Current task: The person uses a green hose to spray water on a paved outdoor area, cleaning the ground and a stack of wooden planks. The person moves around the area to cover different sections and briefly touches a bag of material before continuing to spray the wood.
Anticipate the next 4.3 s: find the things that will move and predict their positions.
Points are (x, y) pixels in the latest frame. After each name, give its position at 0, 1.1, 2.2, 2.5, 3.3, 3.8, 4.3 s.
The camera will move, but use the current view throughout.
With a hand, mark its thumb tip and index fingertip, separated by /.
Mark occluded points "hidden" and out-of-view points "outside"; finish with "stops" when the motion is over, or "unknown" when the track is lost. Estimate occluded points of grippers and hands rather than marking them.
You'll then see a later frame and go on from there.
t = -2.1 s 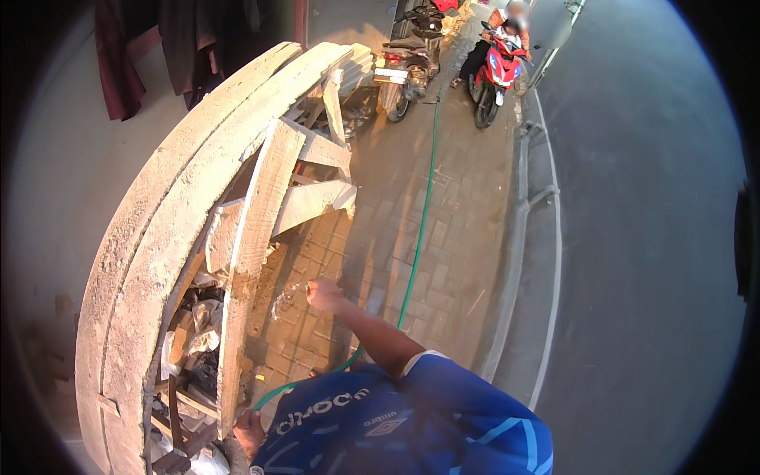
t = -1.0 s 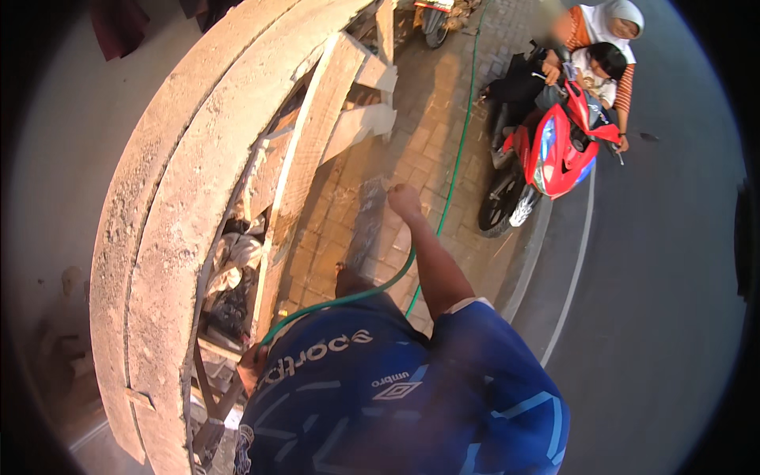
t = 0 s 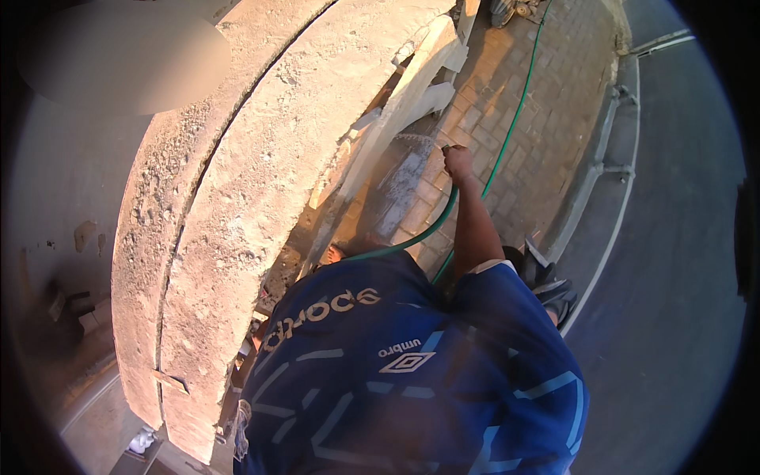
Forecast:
green garden hose: (410, 242) (448, 253) (427, 302) (443, 290) (403, 327) (370, 348) (407, 330)
left hand: (289, 313)/(287, 309) (328, 346)/(324, 343) (368, 394)/(365, 394) (367, 392)/(364, 391) (372, 403)/(369, 402) (354, 386)/(349, 386) (344, 392)/(337, 390)
right hand: (447, 150)/(444, 157) (422, 180)/(427, 185) (353, 246)/(359, 240) (395, 197)/(401, 199) (320, 294)/(324, 288) (348, 272)/(351, 267) (406, 204)/(409, 210)

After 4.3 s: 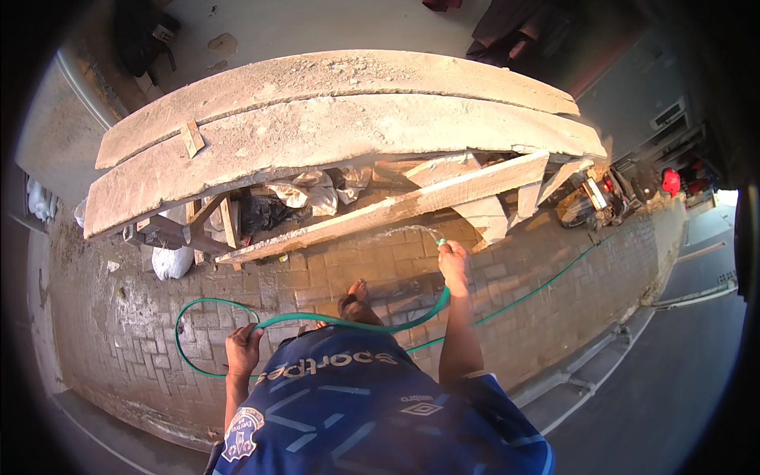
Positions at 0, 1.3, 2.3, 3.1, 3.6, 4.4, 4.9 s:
green garden hose: (368, 327) (311, 294) (449, 284) (516, 264) (514, 272) (440, 285) (425, 305)
left hand: (262, 331)/(256, 327) (264, 360)/(259, 357) (344, 332)/(335, 323) (432, 292)/(424, 280) (416, 291)/(408, 281) (341, 344)/(332, 337) (318, 362)/(309, 356)
right hand: (442, 243)/(441, 248) (267, 115)/(281, 120) (530, 132)/(530, 140) (596, 141)/(595, 144) (578, 153)/(577, 159) (441, 134)/(446, 140) (454, 149)/(457, 154)

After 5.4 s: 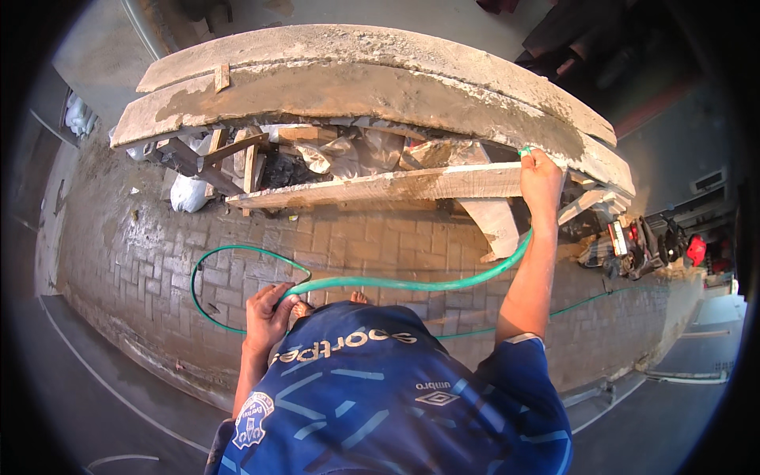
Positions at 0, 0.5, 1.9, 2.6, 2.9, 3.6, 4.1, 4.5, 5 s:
green garden hose: (422, 286) (344, 271) (194, 254) (186, 229) (188, 228) (224, 235) (253, 240) (233, 211) (215, 186)
left hand: (297, 296)/(291, 286) (260, 325)/(252, 317) (182, 341)/(176, 338) (172, 320)/(167, 318) (165, 320)/(159, 318) (171, 310)/(165, 304) (183, 300)/(178, 292) (176, 290)/(170, 283) (167, 268)/(160, 263)
right hand: (523, 153)/(524, 160) (359, 101)/(365, 107) (152, 102)/(159, 100) (154, 86)/(161, 82) (168, 80)/(175, 75) (250, 57)/(258, 56) (314, 51)/(323, 54) (261, 36)/(265, 37) (212, 45)/(215, 45)

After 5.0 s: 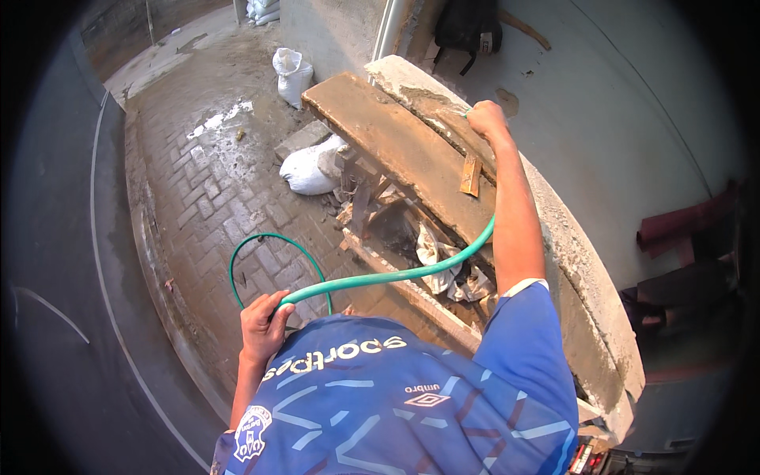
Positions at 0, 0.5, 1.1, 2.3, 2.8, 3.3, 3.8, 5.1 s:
green garden hose: (398, 275) (400, 243) (403, 234) (399, 218) (433, 238) (432, 248) (441, 254) (440, 292)
left hand: (293, 305)/(287, 293) (301, 286)/(293, 275) (313, 273)/(306, 262) (330, 257)/(323, 245) (344, 263)/(338, 250) (345, 274)/(340, 260) (347, 276)/(343, 263) (337, 314)/(334, 297)
right hand: (474, 116)/(473, 116) (437, 88)/(436, 92) (439, 81)/(440, 82) (414, 62)/(416, 64) (489, 93)/(491, 98) (485, 94)/(485, 98) (511, 115)/(511, 119) (535, 138)/(536, 144)

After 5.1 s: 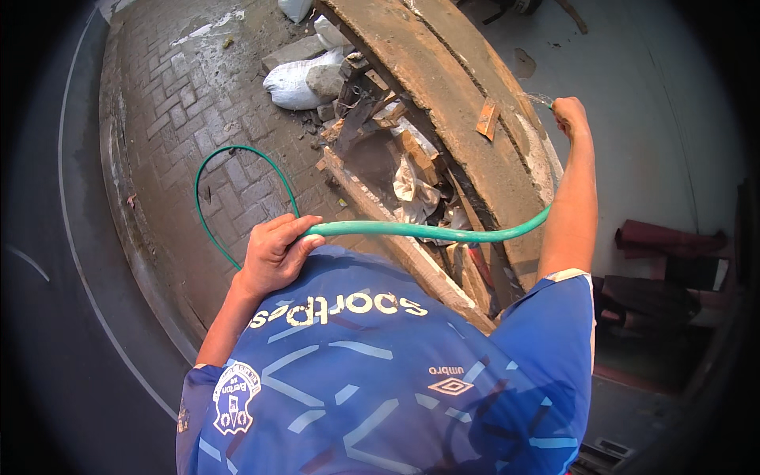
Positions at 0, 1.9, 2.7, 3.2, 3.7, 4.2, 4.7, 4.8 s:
green garden hose: (433, 233) (488, 307) (498, 327) (491, 352) (484, 341) (482, 343) (478, 351) (476, 352)
left hand: (321, 242)/(321, 221) (416, 325)/(419, 312) (426, 313)/(428, 300) (428, 327)/(429, 315) (409, 325)/(412, 314) stops
right hand: (556, 106)/(556, 112) (584, 176)/(581, 174) (600, 247)/(596, 249) (593, 260)/(592, 267) (594, 258)/(591, 252) (588, 248)/(585, 248) (566, 243)/(566, 247) (567, 249)/(567, 250)

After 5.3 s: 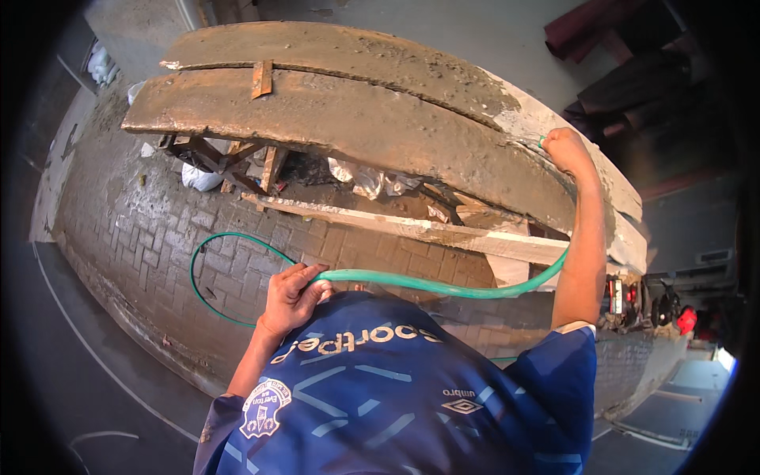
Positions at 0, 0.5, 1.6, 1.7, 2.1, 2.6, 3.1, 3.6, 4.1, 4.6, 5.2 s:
green garden hose: (445, 289) (500, 305) (552, 349) (550, 352) (558, 357) (587, 345) (599, 340) (600, 338) (600, 333) (604, 322) (602, 324)
left hand: (331, 284)/(327, 269) (392, 290)/(388, 275) (484, 328)/(483, 315) (480, 332)/(479, 320) (497, 341)/(497, 330) (547, 333)/(547, 324) (569, 324)/(569, 315) (576, 323)/(575, 314) (583, 322)/(583, 314) stops
right hand: (548, 146)/(550, 150) (567, 174)/(567, 177) (619, 261)/(617, 263) (622, 264)/(621, 267) (633, 275)/(630, 276) (641, 274)/(639, 275) (649, 284)/(648, 283) (651, 289)/(650, 289) (652, 285)/(650, 282) (655, 266)/(653, 264) (647, 251)/(644, 251)

